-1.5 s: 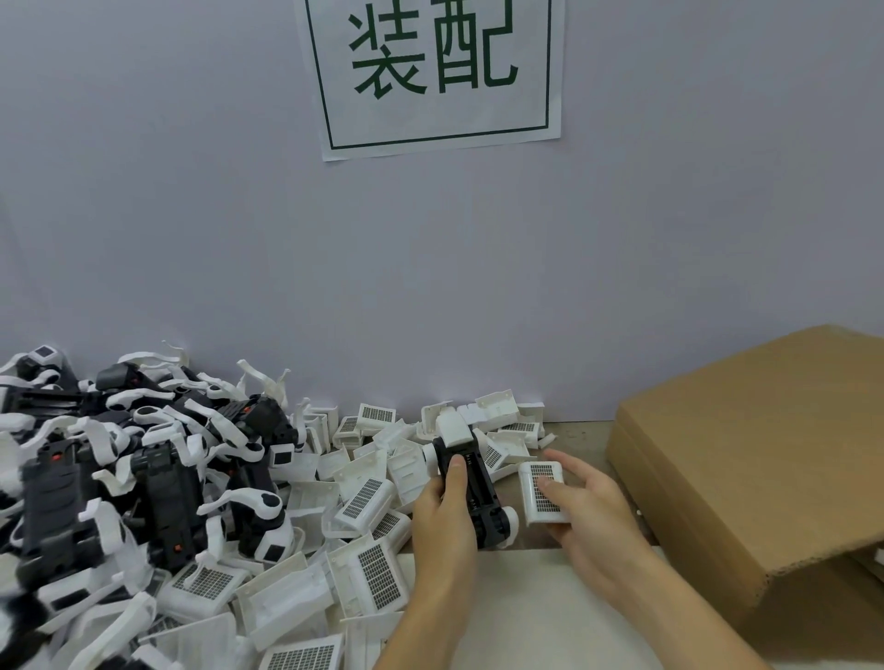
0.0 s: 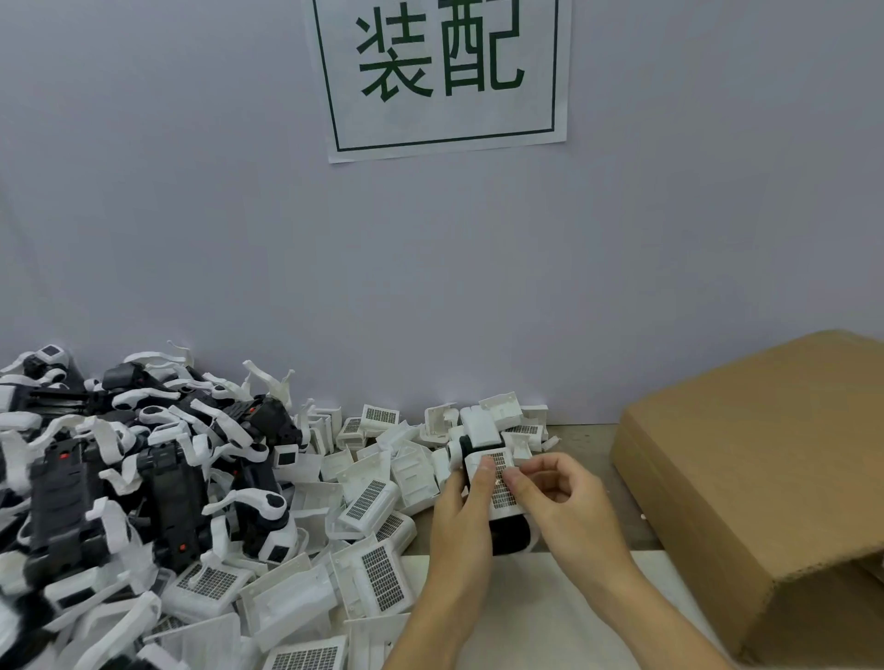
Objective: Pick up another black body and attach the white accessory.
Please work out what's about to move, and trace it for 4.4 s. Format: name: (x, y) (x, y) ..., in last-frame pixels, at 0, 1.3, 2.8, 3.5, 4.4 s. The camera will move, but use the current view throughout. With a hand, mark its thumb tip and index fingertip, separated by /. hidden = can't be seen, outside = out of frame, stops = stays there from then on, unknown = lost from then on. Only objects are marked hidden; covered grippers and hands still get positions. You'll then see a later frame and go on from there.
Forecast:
black robot dog body with white legs: (497, 497) (513, 500) (504, 486) (525, 459) (496, 493)
white grille cover: (495, 482) (512, 490) (501, 470) (520, 447) (510, 468)
left hand: (486, 457)/(501, 450) (496, 458)/(528, 464) (501, 472)/(519, 462) (480, 461)/(514, 469) (454, 462)/(484, 467)
right hand: (505, 467)/(513, 468) (514, 463)/(488, 483) (509, 469)/(488, 464) (526, 477)/(534, 441) (515, 519)/(499, 514)

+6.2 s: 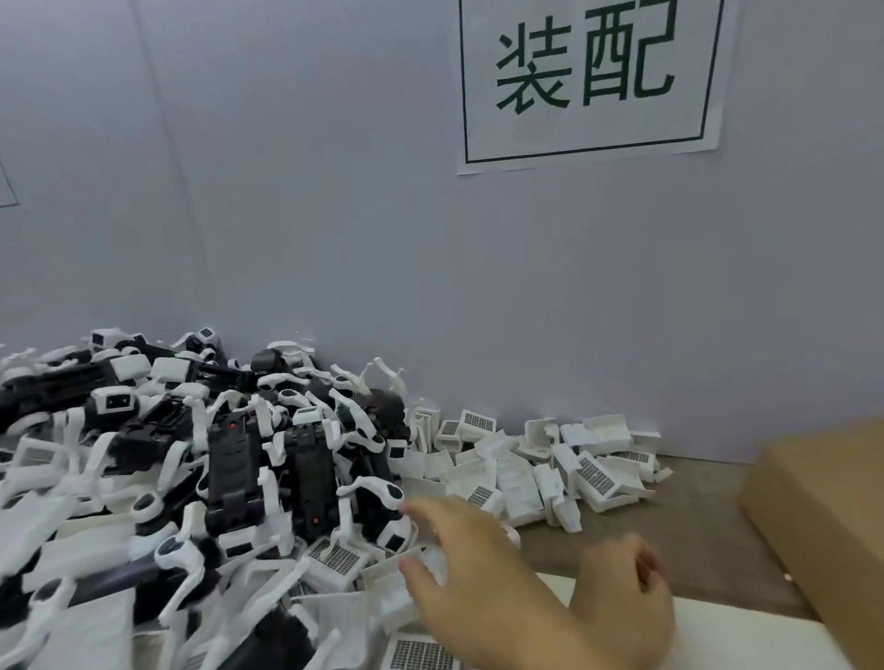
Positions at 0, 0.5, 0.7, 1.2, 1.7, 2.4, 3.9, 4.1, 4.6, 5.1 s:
black robot dog body with white legs: (370, 503) (399, 470) (460, 469) (682, 545) (626, 530) (597, 518) (639, 526) (632, 513) (562, 501) (576, 501)
right hand: (394, 544)/(390, 491) (390, 441)/(386, 470) (466, 414)/(473, 458) (731, 520)/(706, 523) (654, 489)/(617, 487) (592, 557)/(580, 490) (631, 482)/(658, 464) (658, 478)/(662, 455) (668, 498)/(638, 485) (639, 529)/(623, 521)

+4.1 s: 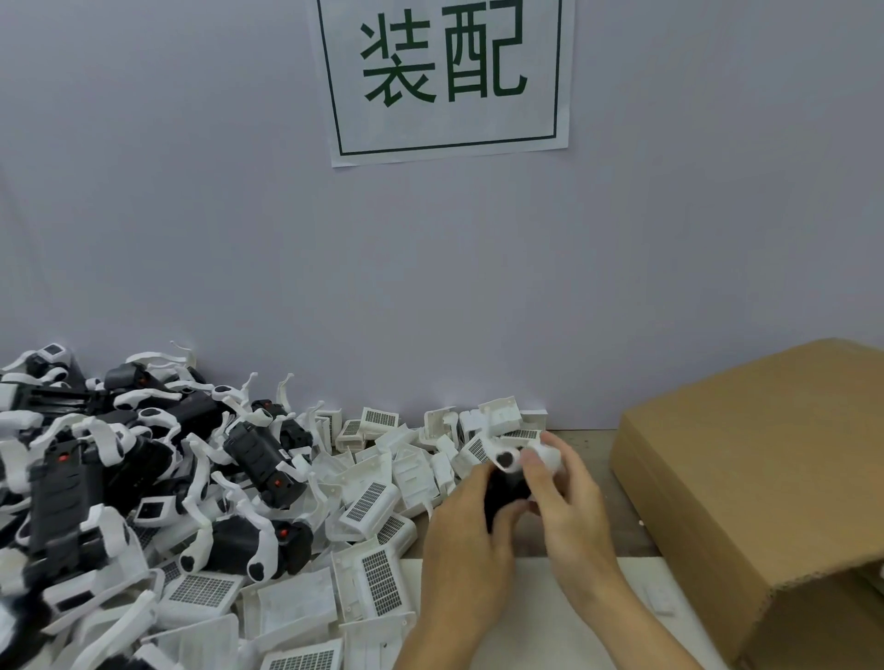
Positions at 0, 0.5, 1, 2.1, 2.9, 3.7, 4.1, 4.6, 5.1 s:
black robot dog body with white legs: (507, 488) (447, 486) (459, 484) stops
left hand: (515, 497)/(522, 477) (474, 459)/(463, 467) (442, 467)/(486, 471) (441, 474)/(474, 477) (443, 472)/(473, 470) stops
right hand: (523, 451)/(533, 430) (540, 469)/(514, 460) (517, 502)/(500, 496) (471, 525)/(447, 506) (476, 538)/(449, 501) (468, 527)/(452, 496) (470, 526)/(452, 487) (474, 540)/(451, 495) (469, 520)/(450, 487)

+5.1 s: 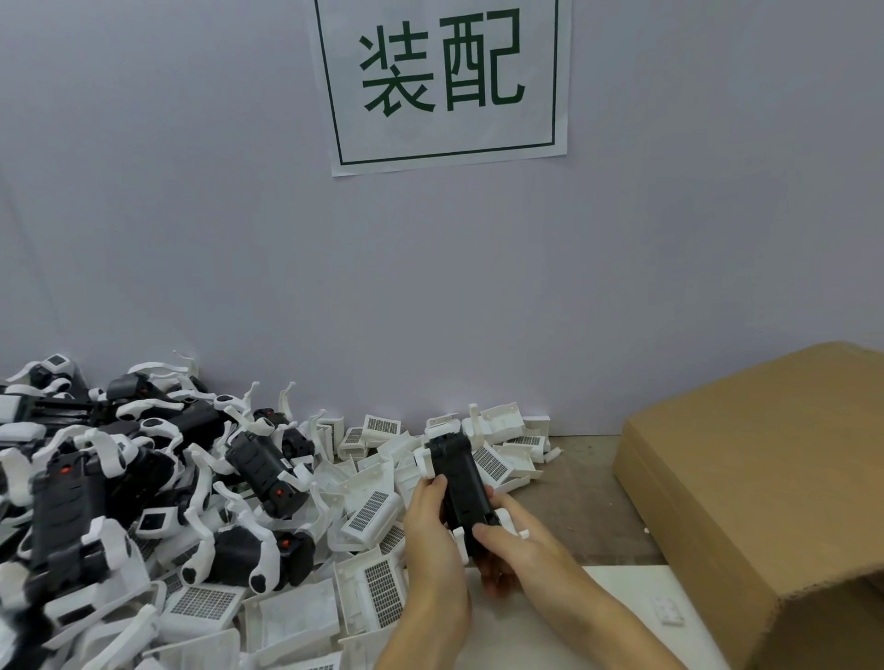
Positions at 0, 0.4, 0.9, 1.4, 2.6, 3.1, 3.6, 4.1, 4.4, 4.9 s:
black robot dog body with white legs: (463, 492) (462, 493) (461, 493) (468, 483) (398, 441) (437, 465) (481, 503) (488, 503) (483, 501) (480, 502)
white grille cover: (374, 591) (374, 591) (374, 591) (374, 591) (424, 588) (519, 470) (506, 478) (501, 479) (494, 487) (485, 495)
left hand: (444, 475)/(475, 480) (443, 476)/(472, 480) (438, 479)/(474, 483) (477, 461)/(470, 470) (384, 412)/(402, 408) (427, 434)/(440, 431) (471, 473)/(484, 455) (484, 471)/(509, 464) (493, 475)/(499, 453) (495, 483)/(495, 461)
right hand: (472, 528)/(453, 495) (477, 546)/(453, 501) (479, 544)/(447, 502) (532, 486)/(511, 468) (461, 587)/(386, 582) (521, 472)/(516, 464) (496, 487)/(521, 464) (485, 482)/(498, 454) (480, 491)/(491, 462) (472, 501)/(477, 484)

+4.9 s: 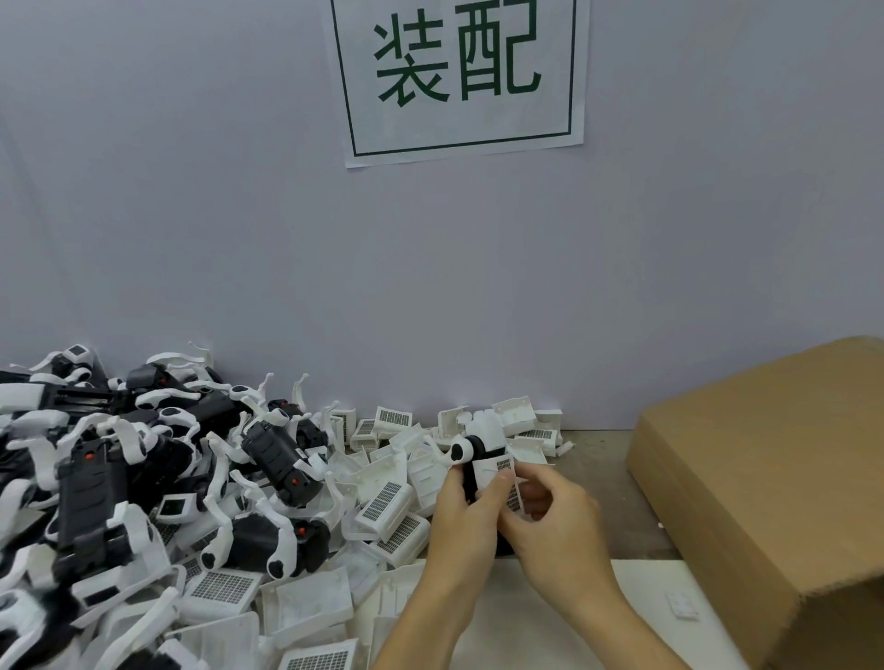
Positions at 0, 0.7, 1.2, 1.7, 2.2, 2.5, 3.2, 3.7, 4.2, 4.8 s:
black robot dog body with white legs: (493, 493) (510, 496) (508, 499) (515, 490) (516, 482) (507, 481) (531, 464) (520, 477) (526, 469) (527, 488)
white grille cover: (499, 486) (510, 492) (507, 495) (513, 482) (515, 471) (504, 469) (540, 445) (523, 452) (522, 455) (528, 477)
left hand: (508, 474)/(508, 454) (498, 463)/(521, 456) (489, 463)/(516, 474) (500, 462)/(518, 492) (510, 473)/(527, 479) (501, 474)/(507, 474) (441, 441)/(455, 447) (445, 440)/(462, 433) (459, 449)/(476, 446) (469, 441)/(478, 439)
right hand: (485, 493)/(490, 476) (520, 460)/(494, 474) (512, 461)/(498, 487) (520, 462)/(498, 468) (528, 456)/(502, 468) (515, 469)/(504, 466) (565, 460)/(541, 461) (556, 458)/(519, 464) (564, 460)/(537, 444) (546, 520)/(536, 465)

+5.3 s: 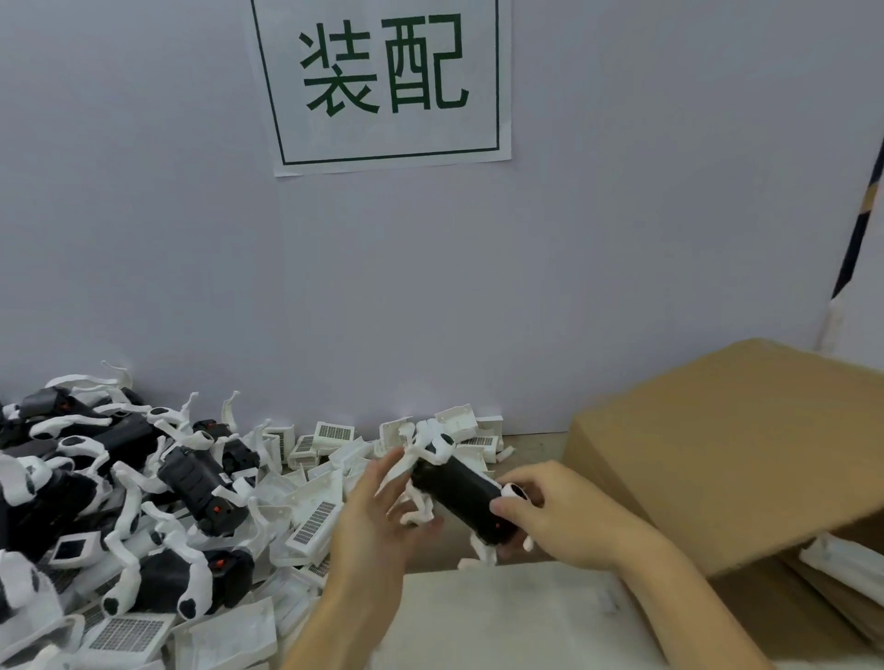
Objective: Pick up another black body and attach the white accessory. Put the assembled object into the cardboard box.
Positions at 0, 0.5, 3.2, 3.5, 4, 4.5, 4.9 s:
black robot dog body with white legs: (463, 495) (753, 338) hidden hidden hidden hidden hidden
black robot dog body with white legs: (181, 582) (181, 582) (392, 479) (450, 512) (451, 513) (448, 505) (478, 510)
left hand: (382, 458)/(410, 449) (456, 500)/(481, 499) (411, 485)/(407, 482) (470, 498)/(456, 485) (470, 495)/(472, 487) (460, 497)/(457, 472) (478, 533)/(492, 507)
right hand: (492, 500)/(487, 517) (757, 337)/(739, 329) (476, 508)/(462, 501) (428, 564)/(425, 503) (442, 565)/(438, 530) (442, 551)/(428, 487) (447, 503)/(478, 461)

